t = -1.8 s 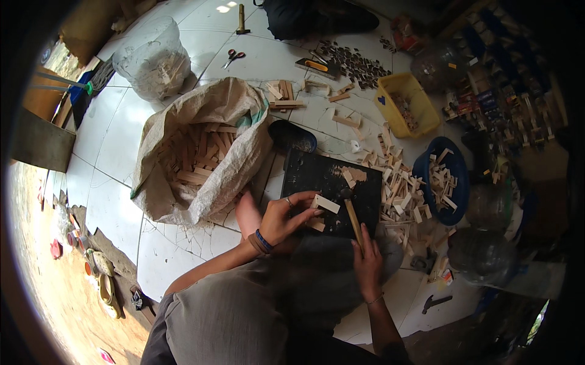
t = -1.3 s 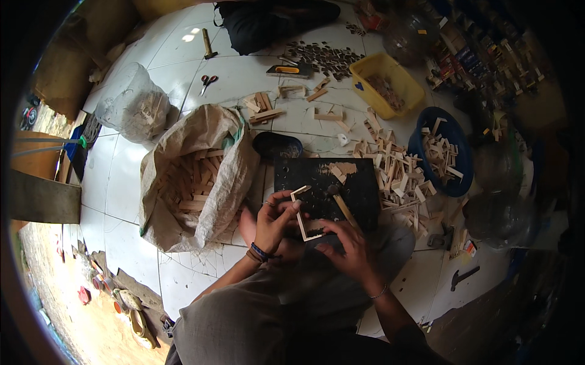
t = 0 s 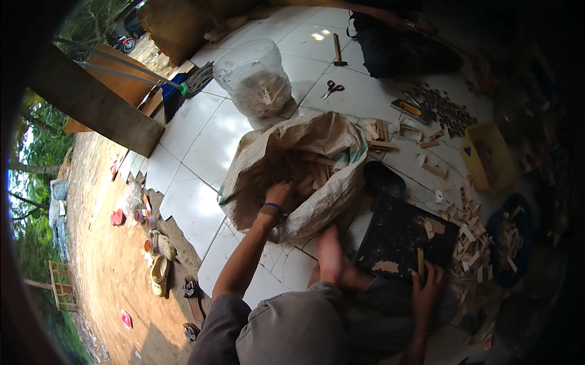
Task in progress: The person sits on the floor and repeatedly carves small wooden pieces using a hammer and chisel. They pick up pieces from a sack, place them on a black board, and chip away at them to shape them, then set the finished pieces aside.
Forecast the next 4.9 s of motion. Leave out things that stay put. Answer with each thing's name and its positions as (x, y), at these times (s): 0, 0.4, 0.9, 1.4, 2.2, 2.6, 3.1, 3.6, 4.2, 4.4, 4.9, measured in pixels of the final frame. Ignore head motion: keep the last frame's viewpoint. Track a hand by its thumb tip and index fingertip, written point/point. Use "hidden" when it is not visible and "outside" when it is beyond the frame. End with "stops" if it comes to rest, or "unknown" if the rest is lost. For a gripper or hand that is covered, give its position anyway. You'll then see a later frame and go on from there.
long wooden strip: hidden hidden hidden hidden hidden hidden (397, 213) (397, 211) (378, 204) (370, 211) (372, 231)
short pale wooden slat: hidden hidden hidden hidden hidden hidden hidden hidden hidden (396, 229) (392, 240)
bunch of tan wooden slats: hidden hidden hidden hidden hidden hidden (397, 241) (397, 241) (405, 228) (406, 227) (410, 231)
left hand: (297, 196)/(293, 186) (306, 190)/(300, 184) (286, 179)/(283, 175) (286, 182)/(283, 174) (248, 190)/(245, 185) (261, 182)/(262, 174) (401, 229)/(393, 221) (404, 219)/(400, 212) (391, 217)/(386, 209) (386, 223)/(384, 212) (388, 237)/(390, 228)
right hand: (417, 274)/(427, 263) (416, 273)/(427, 263) (417, 272)/(427, 263) (417, 272)/(427, 263) (416, 271)/(427, 262) (415, 272)/(426, 263) (422, 271)/(429, 264) (414, 263)/(427, 254) (408, 240)/(417, 231) (397, 238)/(405, 230) (397, 246)/(400, 242)

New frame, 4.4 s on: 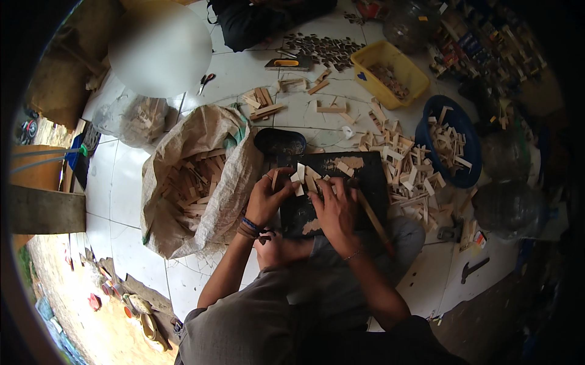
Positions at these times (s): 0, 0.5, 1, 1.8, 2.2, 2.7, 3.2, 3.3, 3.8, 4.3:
long wooden strip: (275, 180) (285, 199) (286, 203) (293, 206) (297, 217) (290, 210) (299, 211) (301, 211) (309, 212) (288, 211)
short pale wooden slat: (312, 184) (312, 197) (313, 199) (315, 220) (316, 221) (322, 222) (331, 212) stops
left hand: (296, 184)/(291, 174) (304, 197)/(303, 186) (307, 206)/(309, 195) (309, 209)/(318, 214) (316, 227)/(322, 223) (313, 222)/(318, 211) (298, 201)/(303, 188) (307, 206)/(310, 189) (315, 216)/(312, 203) (288, 217)/(289, 188)
right hand: (316, 193)/(321, 181) (318, 201)/(321, 195) (321, 202)/(319, 199) (314, 233)/(312, 196) (320, 237)/(313, 209) (316, 235)/(329, 209) (335, 218)/(337, 206) (336, 216)/(338, 204) (332, 223)/(338, 210) (337, 215)/(338, 208)

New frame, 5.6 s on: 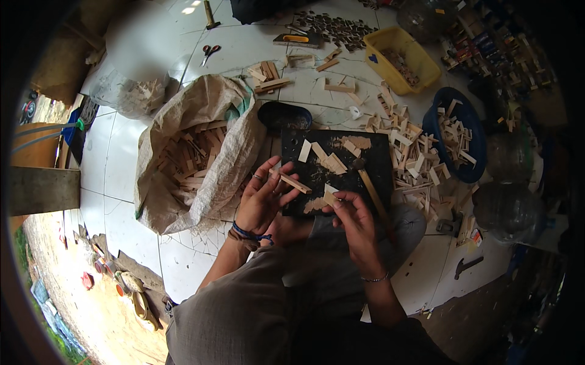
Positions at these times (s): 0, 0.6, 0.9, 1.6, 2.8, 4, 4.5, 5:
long wooden strip: (294, 183) (320, 195) (321, 196) (323, 197) hidden hidden hidden hidden
left hand: (274, 174)/(279, 160) (324, 204)/(324, 186) (325, 205)/(325, 187) (326, 207)/(330, 189) (280, 120)/(280, 119) (271, 117)/(274, 109) (279, 120)/(282, 119) (285, 121)/(281, 118)

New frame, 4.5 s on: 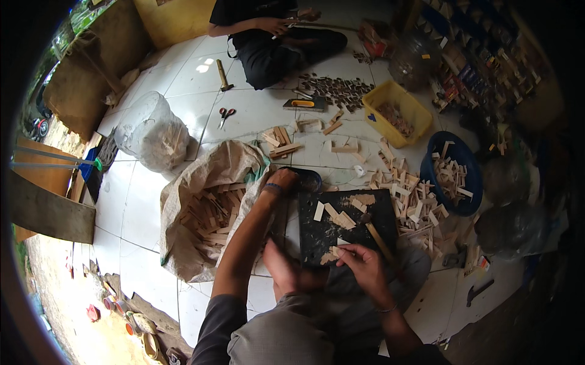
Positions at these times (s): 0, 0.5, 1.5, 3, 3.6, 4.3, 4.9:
left hand: (292, 181)/(294, 180) (297, 182)/(294, 179) (288, 179)/(287, 175) (321, 222)/(322, 222) (307, 227)/(313, 223) (311, 234)/(318, 222) (322, 233)/(336, 212)

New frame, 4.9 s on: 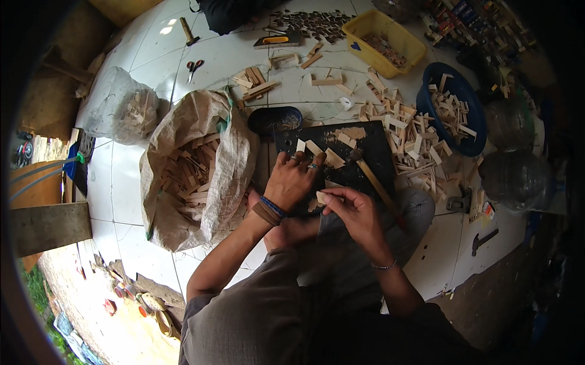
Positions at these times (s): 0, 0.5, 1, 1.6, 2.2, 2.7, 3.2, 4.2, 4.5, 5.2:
left hand: (307, 176)/(321, 151) (299, 178)/(305, 168) (271, 171)/(272, 159) (282, 173)/(285, 163) (311, 198)/(312, 191) (315, 200)/(316, 190) (312, 203)/(314, 194) (316, 198)/(321, 187) (316, 197)/(319, 188) (309, 200)/(318, 192)

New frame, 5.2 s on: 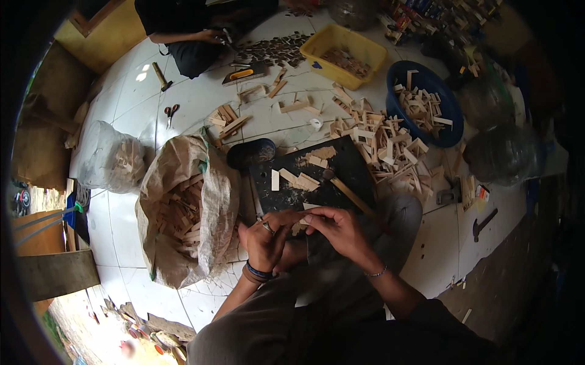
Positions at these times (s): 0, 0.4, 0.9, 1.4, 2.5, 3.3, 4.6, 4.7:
wooden-handled hammer: (349, 194) (349, 194) (349, 194) (357, 193) (347, 225) (343, 232) (316, 177) (314, 178)
short pale wooden slat: (305, 220) (306, 221) (305, 220) (315, 219) (316, 221) (318, 216) (313, 213) (312, 214)
left hand: (290, 225)/(297, 216) (290, 224)/(297, 216) (294, 224)/(297, 215) (295, 222)/(288, 209) (295, 224)/(288, 211) (297, 225)/(288, 211) (311, 223)/(305, 210) (311, 223)/(305, 211)
right hand: (307, 219)/(304, 215) (308, 218)/(303, 215) (309, 214)/(303, 209) (374, 217)/(379, 202) (378, 252)/(366, 232) (377, 252)/(365, 234) (322, 212)/(325, 216) (320, 211)/(324, 218)

